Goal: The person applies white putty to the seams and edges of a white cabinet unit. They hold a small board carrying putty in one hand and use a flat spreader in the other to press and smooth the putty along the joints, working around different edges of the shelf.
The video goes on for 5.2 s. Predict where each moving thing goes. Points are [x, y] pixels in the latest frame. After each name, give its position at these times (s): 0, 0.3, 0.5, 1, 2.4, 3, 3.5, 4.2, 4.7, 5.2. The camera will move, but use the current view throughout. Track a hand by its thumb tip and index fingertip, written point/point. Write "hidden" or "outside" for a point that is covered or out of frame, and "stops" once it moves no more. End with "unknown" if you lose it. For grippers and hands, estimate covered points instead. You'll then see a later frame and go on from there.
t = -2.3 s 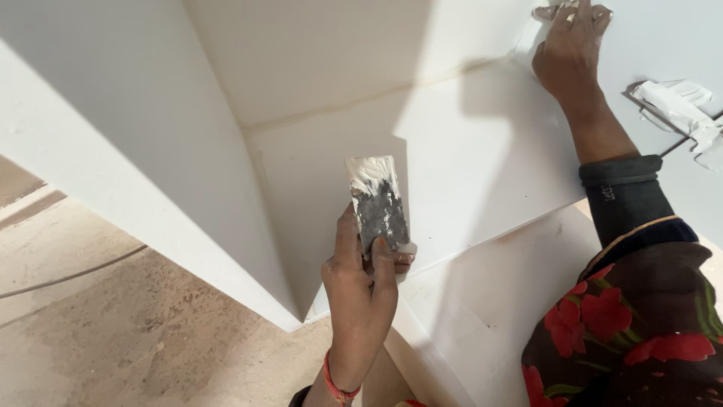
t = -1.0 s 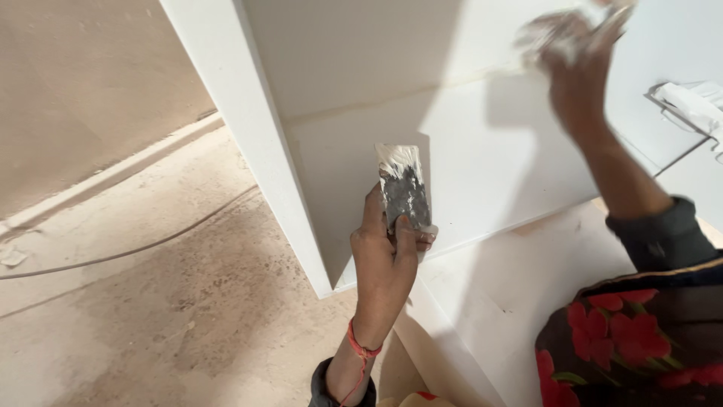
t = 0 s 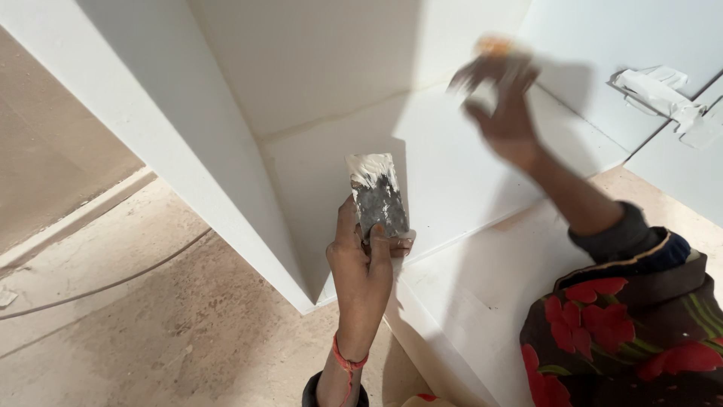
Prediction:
flat metal putty plate: [377, 199] [376, 195] [379, 190] [387, 183] [402, 184] [409, 182] [415, 182] [420, 173] [423, 188] [436, 186]
left hand: [376, 227]/[362, 190] [376, 225]/[362, 188] [379, 221]/[361, 183] [388, 214]/[371, 182] [403, 219]/[383, 177] [411, 218]/[391, 176] [415, 218]/[396, 174] [419, 211]/[402, 172] [424, 226]/[405, 184] [435, 228]/[413, 176]
right hand: [460, 104]/[467, 83] [537, 46]/[532, 24] [529, 52]/[536, 33] [524, 48]/[534, 42] [540, 41]/[532, 29] [550, 31]/[553, 13] [605, 31]/[592, 1] [562, 19]/[557, 8] [594, 38]/[592, 17] [689, 63]/[688, 21]

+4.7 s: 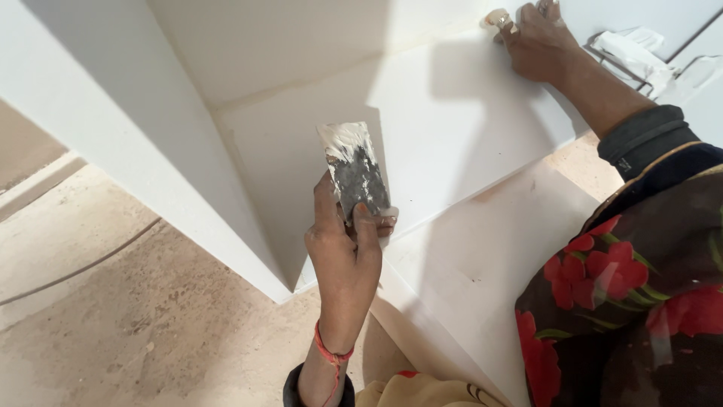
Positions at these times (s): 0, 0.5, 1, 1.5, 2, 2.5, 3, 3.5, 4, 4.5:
flat metal putty plate: [355, 171] [364, 168] [479, 134] [565, 79] [534, 84] [601, 210] [555, 208] [555, 220] [563, 221] [576, 208]
left hand: [358, 203]/[339, 167] [366, 204]/[345, 160] [458, 163]/[458, 128] [555, 68]/[546, 87] [525, 76]/[516, 92] [589, 191]/[579, 206] [546, 190]/[537, 203] [547, 202]/[538, 215] [551, 200]/[539, 215] [563, 189]/[558, 210]
right hand: [492, 30]/[489, 11] [552, 57]/[552, 22] [505, 130]/[508, 69] [579, 65]/[574, 19] [551, 77]/[574, 19] [549, 12]/[535, 4] [488, 19]/[487, 8] [514, 51]/[524, 38] [560, 76]/[558, 51] [617, 188]/[647, 138]

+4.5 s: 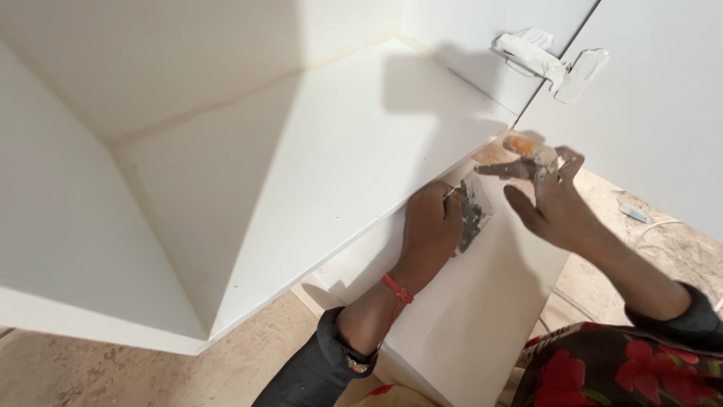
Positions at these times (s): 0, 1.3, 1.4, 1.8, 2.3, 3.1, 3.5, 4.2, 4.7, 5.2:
flat metal putty plate: [470, 211] [474, 213] [475, 215] [476, 217] [484, 213] [489, 211] [489, 210] [484, 209] [486, 214] [489, 212]
left hand: [456, 194]/[455, 216] [464, 196]/[460, 211] [464, 198]/[460, 212] [465, 196]/[461, 211] [468, 196]/[465, 208] [474, 197]/[473, 210] [475, 193]/[472, 204] [472, 197]/[468, 209] [472, 202]/[469, 212] [476, 197]/[472, 209]
right hand: [505, 187]/[517, 138] [441, 65]/[435, 48] [449, 69]/[440, 49] [481, 77]/[474, 60] [523, 197]/[544, 149] [523, 200]/[507, 180] [540, 124]/[525, 121] [465, 70]/[459, 62] [493, 89]/[494, 77] [465, 65]/[459, 46]

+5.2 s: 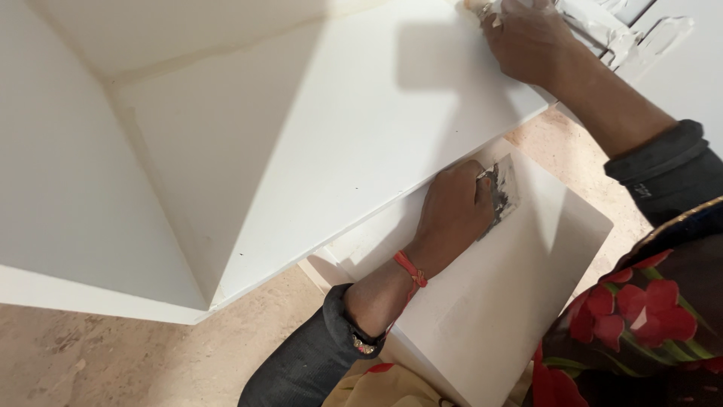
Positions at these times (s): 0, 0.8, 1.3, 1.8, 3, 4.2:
flat metal putty plate: [498, 194] [500, 195] [497, 199] [507, 204] [530, 202] [530, 199]
left hand: [487, 178]/[481, 190] [490, 180]/[483, 189] [489, 182]/[481, 192] [490, 185]/[487, 192] [512, 185]/[511, 192] [512, 189]/[509, 193]
right hand: [492, 29]/[488, 7] [474, 10]/outside [527, 63]/[537, 41] [568, 173]/[585, 134] [567, 200]/[572, 162] [581, 184]/[612, 123]

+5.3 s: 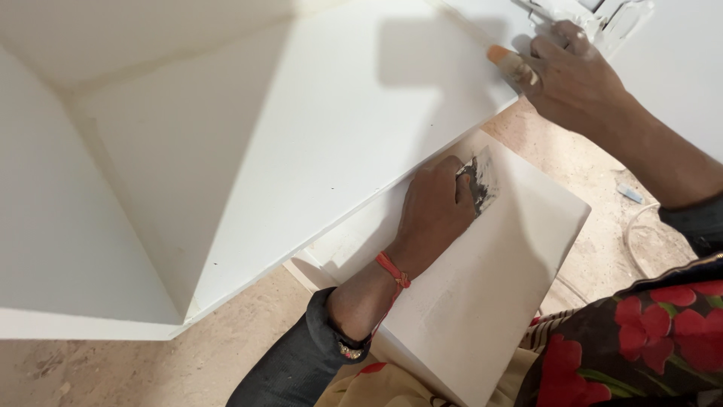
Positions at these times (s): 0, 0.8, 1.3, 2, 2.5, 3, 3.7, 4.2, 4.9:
flat metal putty plate: [478, 184] [483, 186] [485, 188] [488, 172] [488, 181] [488, 191] [487, 199] [491, 195] [501, 188]
left hand: [465, 177]/[460, 184] [470, 176]/[465, 184] [472, 177]/[467, 183] [477, 169]/[471, 170] [473, 177]/[466, 183] [471, 182]/[464, 187] [477, 187]/[468, 192] [478, 182]/[472, 188] [486, 174]/[481, 187]
right hand: [523, 75]/[515, 52] [517, 59]/[520, 50] [537, 86]/[541, 67] unknown

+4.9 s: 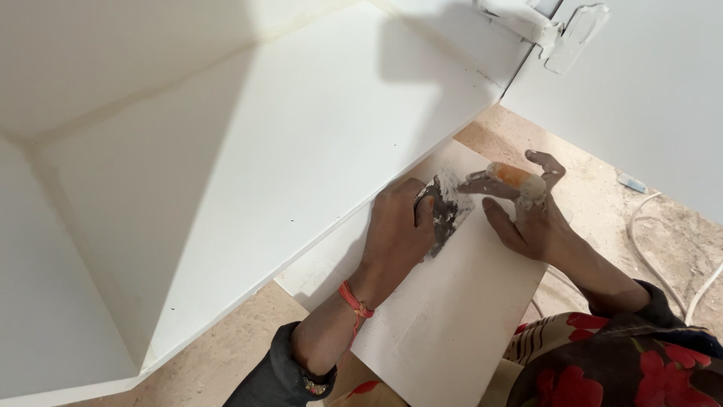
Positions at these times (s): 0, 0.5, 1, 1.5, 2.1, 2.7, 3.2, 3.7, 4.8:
right hand: [491, 196]/[509, 175] [509, 160]/[514, 124] [490, 91]/[480, 84] [499, 86]/[508, 73] [495, 78]/[489, 67] [515, 98]/[518, 85] [513, 102]/[517, 83] [498, 82]/[498, 72] [490, 84]/[496, 56]

